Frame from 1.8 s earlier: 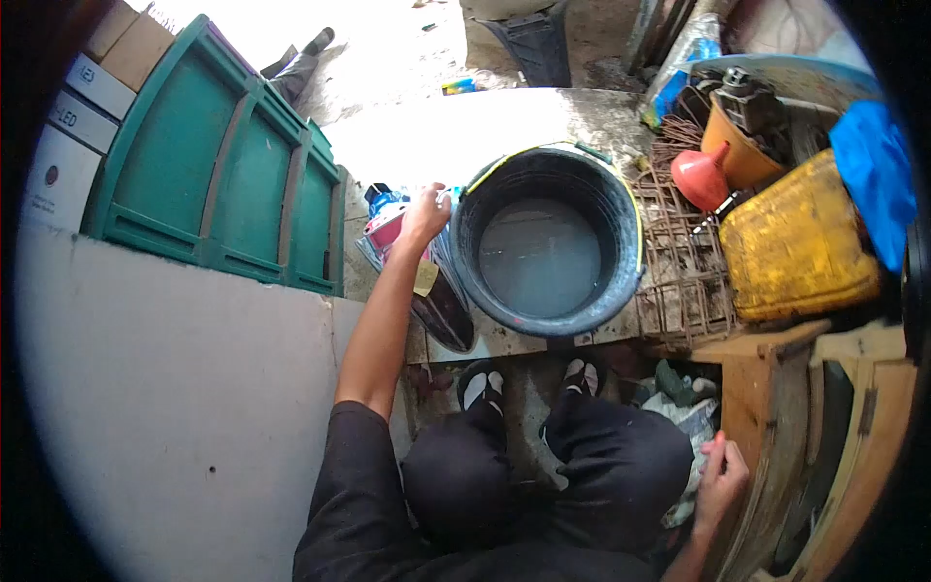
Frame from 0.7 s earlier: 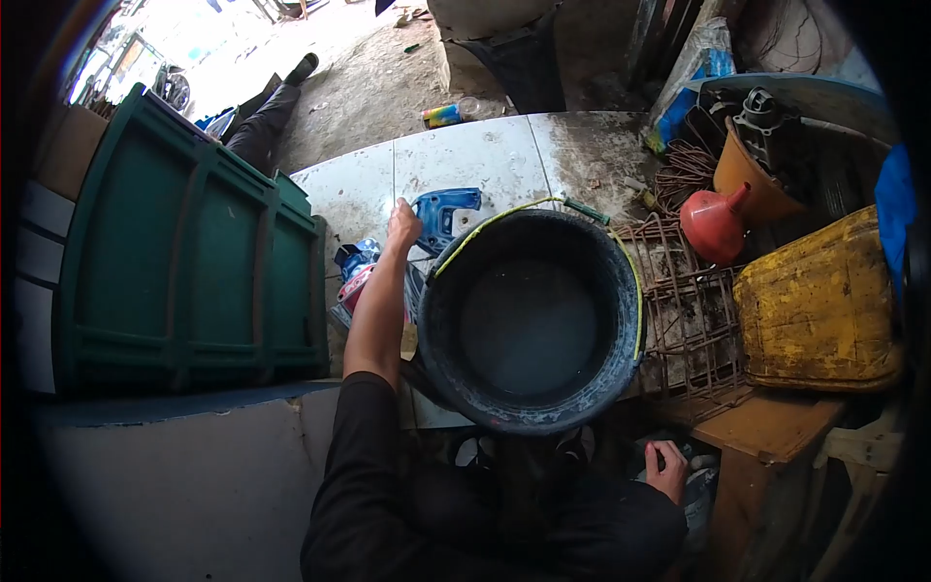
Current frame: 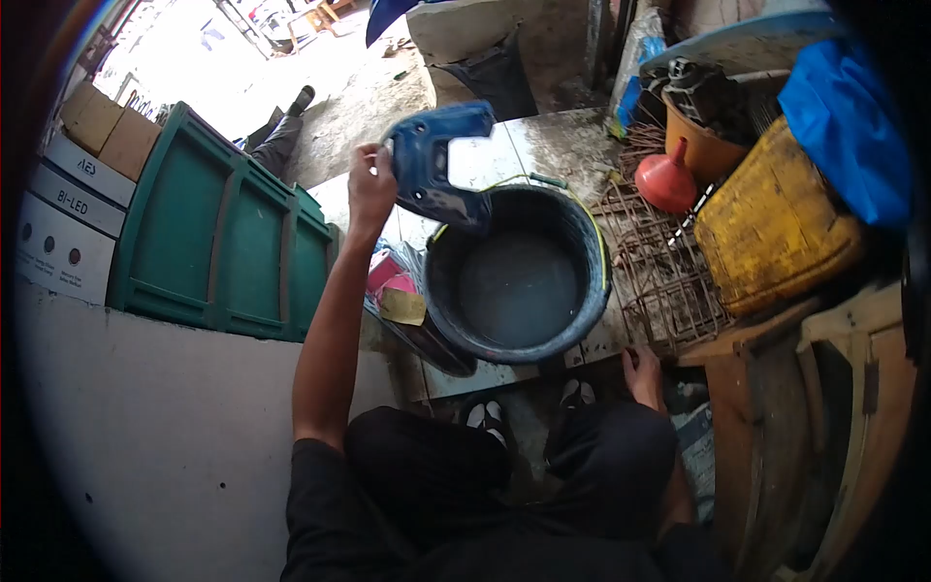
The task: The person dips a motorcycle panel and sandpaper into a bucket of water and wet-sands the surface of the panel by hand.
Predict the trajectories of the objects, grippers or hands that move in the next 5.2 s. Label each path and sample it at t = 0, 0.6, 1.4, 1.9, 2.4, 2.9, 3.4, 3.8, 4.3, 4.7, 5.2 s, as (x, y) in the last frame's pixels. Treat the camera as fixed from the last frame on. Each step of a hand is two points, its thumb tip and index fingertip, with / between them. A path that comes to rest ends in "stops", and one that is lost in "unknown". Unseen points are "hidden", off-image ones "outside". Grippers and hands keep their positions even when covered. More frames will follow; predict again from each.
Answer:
blue U-shaped motorcycle panel: (429, 163) (504, 286) (510, 259) (505, 267) (484, 258) (490, 290) (523, 343) (515, 276) (509, 251) (552, 238) (558, 241)
brown piece of sandpaper: hidden hidden hidden hidden (613, 319) (544, 274) (499, 289) (465, 263) (429, 225) (499, 262) (486, 255)
left hand: (383, 148)/(378, 149) (489, 265)/(485, 268) (498, 245)/(487, 246) (477, 260)/(474, 262) (448, 237)/(450, 241) (456, 272)/(454, 238) (497, 291)/(502, 281) (462, 262)/(475, 257) (424, 224)/(433, 219) (514, 287)/(509, 251) (527, 285)/(497, 240)
right hand: (624, 350)/(627, 347) (601, 386)/(616, 368) (588, 373)/(608, 360) (604, 372)/(619, 356) (619, 299)/(622, 293) (541, 242)/(541, 238) (501, 260)/(496, 253) (503, 263)/(528, 268) (493, 306)/(489, 266) (550, 237)/(499, 245) (570, 220)/(499, 238)

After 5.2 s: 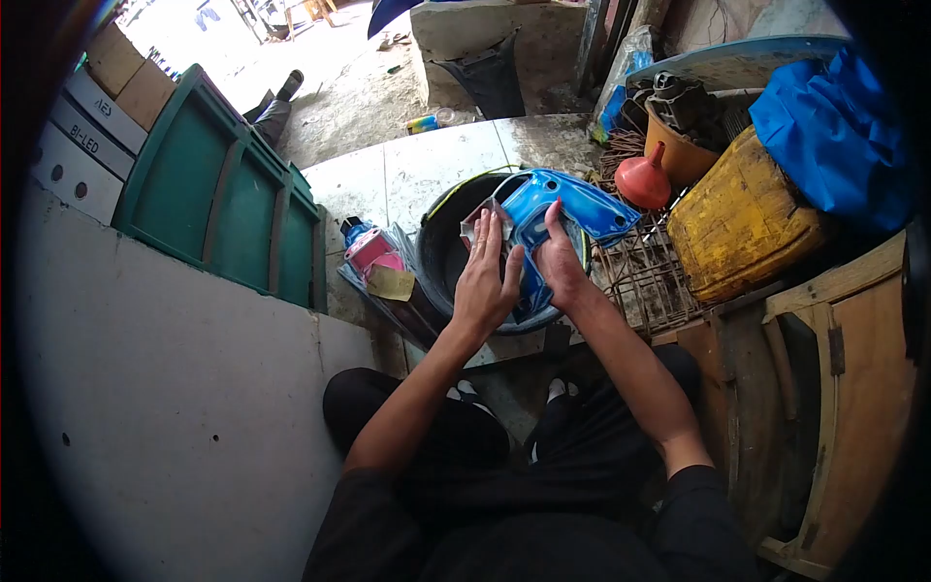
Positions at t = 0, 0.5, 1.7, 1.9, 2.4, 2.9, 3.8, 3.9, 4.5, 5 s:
blue U-shaped motorcycle panel: (550, 215) (552, 225) (541, 219) (530, 227) (525, 231) (503, 238) (505, 238) (506, 239) (513, 242) (519, 239)
brown piece of sandpaper: (486, 224) (495, 233) (476, 220) (465, 217) (470, 198) (450, 199) (471, 213) (466, 216) (463, 213) (469, 207)
left hand: (521, 252)/(496, 212) (529, 257)/(506, 221) (508, 265)/(465, 205) (495, 262)/(450, 197) (489, 259)/(481, 190) (482, 215)/(462, 182) (514, 239)/(494, 200) (511, 239)/(489, 201) (502, 234)/(484, 194) (502, 236)/(498, 195)
right hand: (562, 197)/(497, 211) (565, 204)/(505, 213) (514, 245)/(500, 228) (513, 257)/(501, 237) (546, 208)/(527, 205) (532, 214)/(515, 214) (538, 207)/(515, 215) (536, 210)/(516, 220) (548, 204)/(519, 214) (552, 200)/(520, 207)

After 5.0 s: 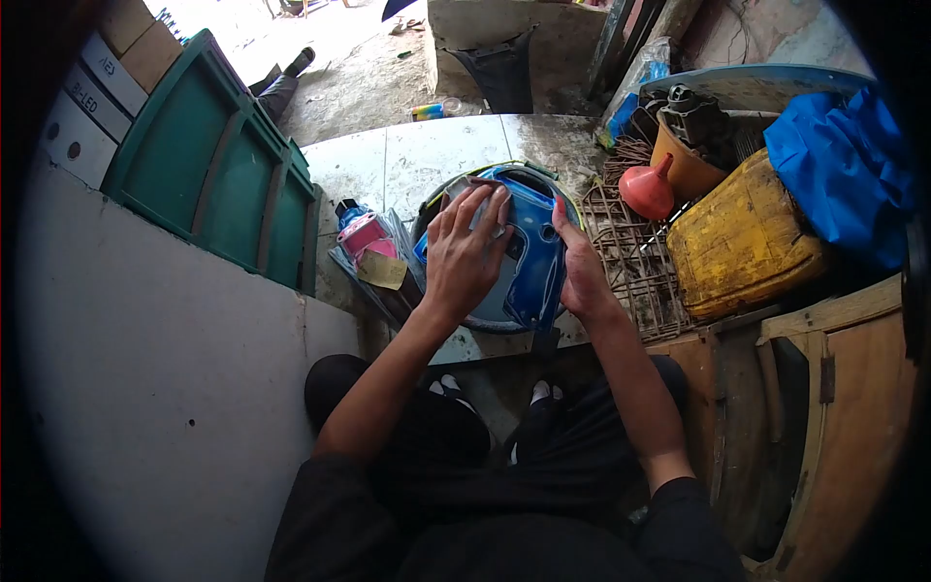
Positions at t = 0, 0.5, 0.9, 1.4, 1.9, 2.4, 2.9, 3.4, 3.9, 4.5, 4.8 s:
blue U-shaped motorcycle panel: (522, 237) (523, 237) (516, 231) (502, 230) (511, 250) (506, 252) (488, 244) (486, 242) (483, 242) (491, 235) (509, 249)
brown piece of sandpaper: (474, 199) (479, 195) (465, 195) (507, 217) (477, 205) (490, 206) (495, 208) (514, 220) (512, 216) (502, 220) (479, 208)
left hand: (505, 233)/(505, 190) (508, 230)/(513, 198) (491, 214)/(489, 184) (529, 258)/(541, 227) (500, 223)/(497, 193) (518, 243)/(524, 210) (517, 242)/(523, 207) (524, 253)/(531, 219) (527, 256)/(536, 223) (520, 251)/(525, 218) (498, 232)/(501, 203)
right hand: (560, 201)/(526, 205) (559, 202)/(526, 206) (553, 205)/(525, 211) (556, 200)/(530, 210) (534, 220)/(518, 228) (531, 224)/(513, 223) (531, 224)/(514, 225) (541, 219)/(523, 217) (535, 218)/(517, 216) (523, 228)/(513, 229) (523, 233)/(513, 233)

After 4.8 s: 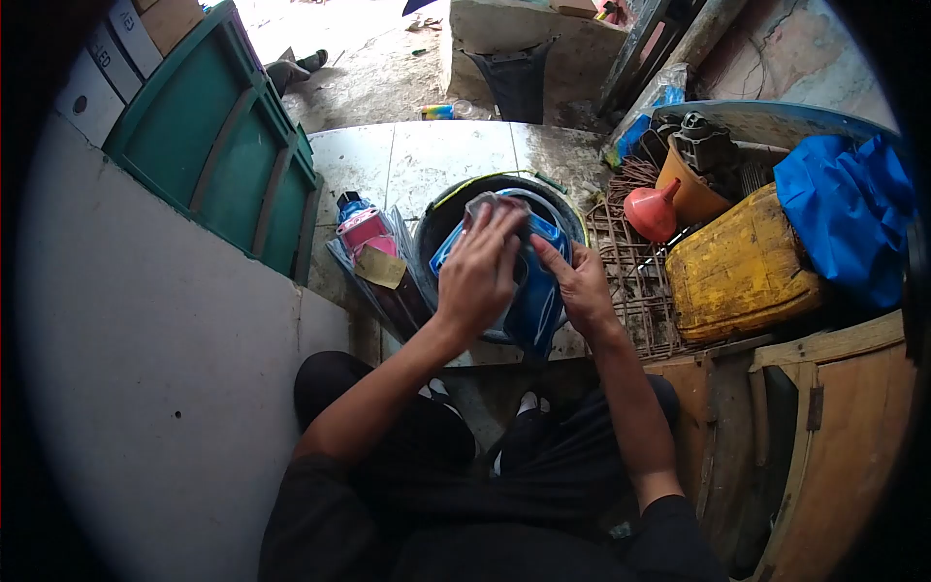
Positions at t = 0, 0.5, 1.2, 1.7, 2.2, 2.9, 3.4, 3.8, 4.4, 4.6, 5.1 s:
blue U-shaped motorcycle panel: (521, 259) (524, 257) (511, 244) (506, 236) (503, 239) (504, 243) (504, 246) (516, 257) (511, 235) (518, 223) (520, 249)
brown piece of sandpaper: (496, 215) (495, 212) (517, 220) (520, 220) (521, 226) (510, 217) (517, 221) (497, 212) (523, 225) (533, 230) (490, 201)
left hand: (513, 241)/(518, 212) (514, 241)/(520, 210) (534, 259)/(542, 223) (534, 261)/(547, 226) (536, 266)/(548, 231) (531, 255)/(541, 219) (535, 262)/(546, 231) (523, 247)/(531, 215) (532, 260)/(546, 229) (539, 272)/(552, 240) (507, 231)/(513, 197)
right hand: (536, 245)/(525, 244) (534, 244)/(526, 243) (543, 236)/(531, 232) (556, 236)/(543, 232) (562, 234)/(548, 229) (552, 237)/(537, 230) (544, 240)/(531, 232) (543, 241)/(530, 235) (541, 238)/(531, 230) (551, 236)/(540, 224) (545, 238)/(533, 233)

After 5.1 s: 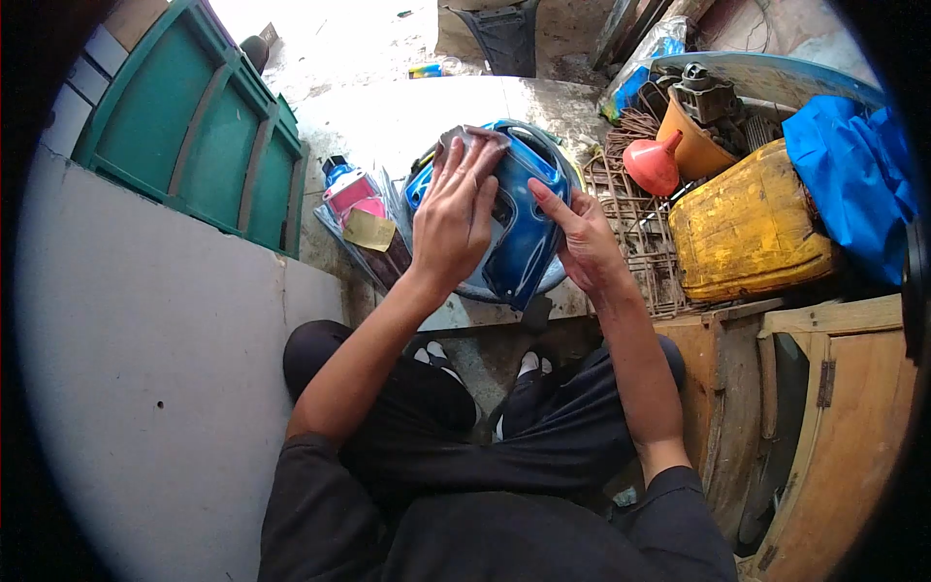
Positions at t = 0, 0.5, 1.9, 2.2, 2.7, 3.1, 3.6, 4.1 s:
blue U-shaped motorcycle panel: (508, 201) (512, 194) (504, 199) (496, 218) (492, 221) (489, 221) (478, 212) (488, 222)
brown piece of sandpaper: (471, 150) (489, 158) (500, 169) (499, 167) (497, 167) (489, 171) (510, 181) (484, 168)
left hand: (492, 181)/(497, 144) (508, 197)/(513, 158) (519, 215)/(529, 176) (517, 212)/(525, 170) (515, 213)/(526, 172) (516, 220)/(523, 178) (526, 229)/(537, 188) (510, 210)/(514, 169)
right hand: (534, 187)/(522, 183) (543, 181)/(531, 177) (563, 163)/(535, 165) (545, 182)/(525, 177) (541, 184)/(521, 180) (539, 188)/(520, 183) stops

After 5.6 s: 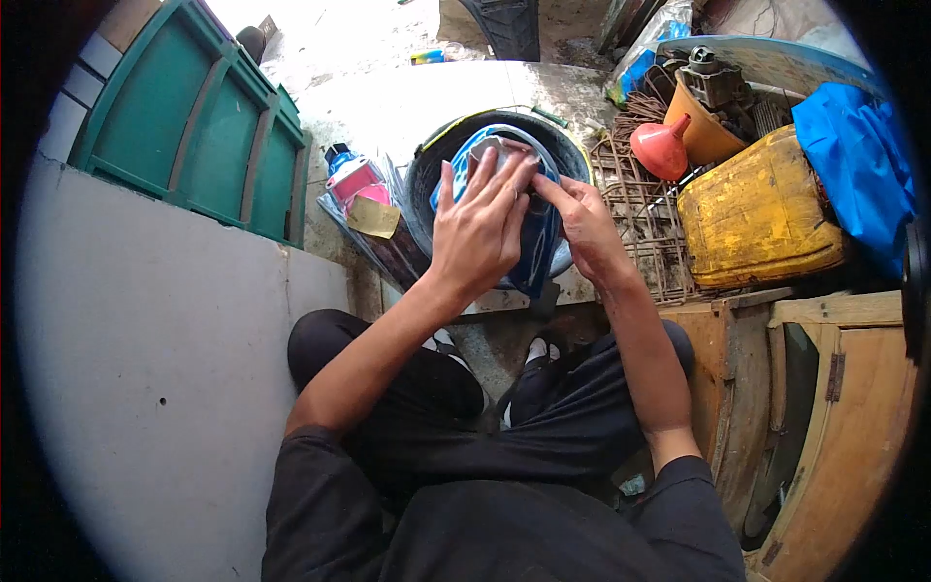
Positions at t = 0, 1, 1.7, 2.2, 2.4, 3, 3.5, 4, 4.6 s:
blue U-shaped motorcycle panel: (516, 201) (526, 175) (522, 173) (523, 175) (524, 175) (508, 171) (523, 178) (515, 171) (511, 193)
brown piece of sandpaper: (503, 160) (507, 152) (507, 160) (506, 159) (508, 160) (517, 162) (466, 140) (522, 157) (502, 153)
left hand: (521, 196)/(527, 153) (514, 182)/(519, 142) (518, 196)/(524, 153) (522, 198)/(524, 153) (523, 200)/(527, 153) (536, 206)/(546, 164) (492, 171)/(487, 127) (533, 211)/(553, 169) (523, 201)/(534, 157)
right hand: (538, 173)/(516, 171) (536, 176)/(525, 173) (534, 180)/(527, 168) (537, 180)/(527, 173) (537, 177)/(529, 169) (563, 147)/(537, 153) (569, 146)/(539, 150) (570, 148)/(540, 148) (553, 159)/(531, 160)

